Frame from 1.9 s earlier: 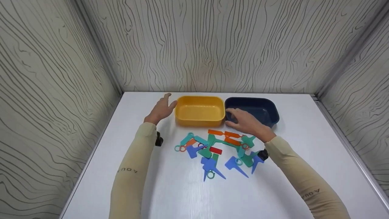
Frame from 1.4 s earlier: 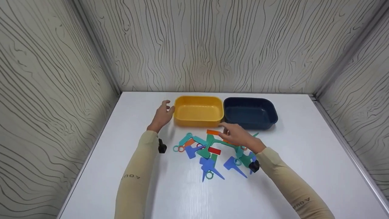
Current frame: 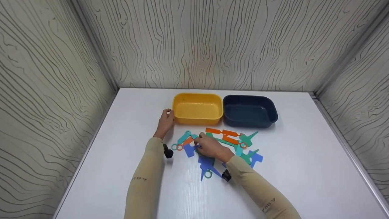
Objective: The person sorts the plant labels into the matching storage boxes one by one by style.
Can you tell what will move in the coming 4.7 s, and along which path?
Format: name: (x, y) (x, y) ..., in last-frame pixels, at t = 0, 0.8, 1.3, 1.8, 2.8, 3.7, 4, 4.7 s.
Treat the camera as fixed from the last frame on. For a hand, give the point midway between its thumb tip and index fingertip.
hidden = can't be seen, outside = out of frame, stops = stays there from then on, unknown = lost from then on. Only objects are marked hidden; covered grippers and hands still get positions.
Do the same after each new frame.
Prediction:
blue T-shaped plant label: (190, 150) (190, 149) (190, 146) (193, 141) (216, 117) (233, 109) (236, 109) (237, 118)
right hand: (199, 152) (199, 152) (200, 151) (202, 151) (226, 127) (242, 119) (246, 119) (246, 117)

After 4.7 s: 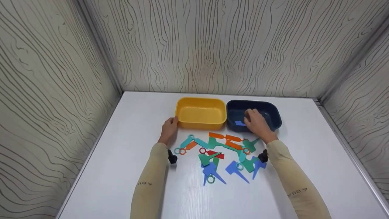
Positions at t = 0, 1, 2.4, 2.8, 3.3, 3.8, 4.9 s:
green T-shaped plant label: (213, 142) (213, 142) (213, 142) (213, 142) (212, 142) (210, 140) (234, 115)
right hand: (249, 122) (243, 128) (222, 149) (221, 149) (220, 149) (218, 148) (242, 125)

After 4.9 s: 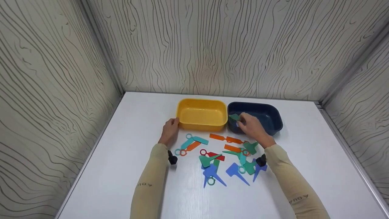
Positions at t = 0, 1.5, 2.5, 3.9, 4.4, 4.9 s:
green T-shaped plant label: (235, 117) (246, 124) stops
right hand: (243, 127) (266, 124) (244, 137) (216, 164) (214, 165) (213, 167)

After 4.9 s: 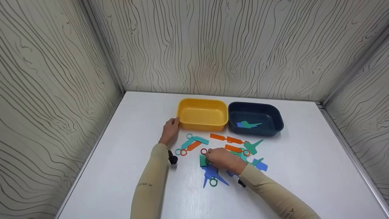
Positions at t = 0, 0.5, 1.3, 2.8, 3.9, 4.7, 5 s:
green T-shaped plant label: (204, 161) (205, 158) (225, 130) (261, 111) (254, 120) stops
right hand: (213, 167) (214, 163) (232, 140) (264, 119) (261, 125) (234, 151) (226, 161)

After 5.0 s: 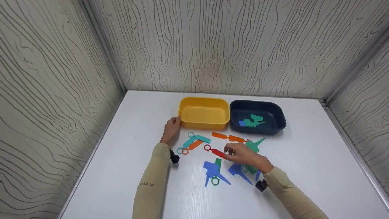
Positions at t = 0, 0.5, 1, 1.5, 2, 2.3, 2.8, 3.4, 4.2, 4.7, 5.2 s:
blue T-shaped plant label: (214, 168) (214, 168) (213, 168) (212, 167) (211, 167) (210, 168) (218, 150) (238, 123) (245, 111) (244, 116) (244, 116)
right hand: (228, 160) (224, 173) (223, 182) (224, 181) (222, 179) (221, 178) (229, 161) (247, 136) (255, 123) (258, 118) (254, 124)

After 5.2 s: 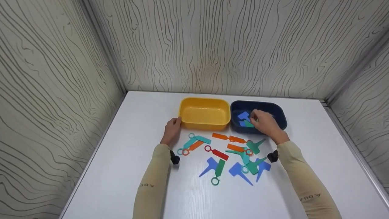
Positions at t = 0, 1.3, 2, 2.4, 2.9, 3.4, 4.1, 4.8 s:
blue T-shaped plant label: (211, 164) (211, 164) (202, 172) (202, 171) (203, 171) (201, 170) (207, 149) (239, 124)
right hand: (255, 124) (215, 169) (209, 178) (209, 178) (209, 178) (209, 176) (214, 155) (242, 126)

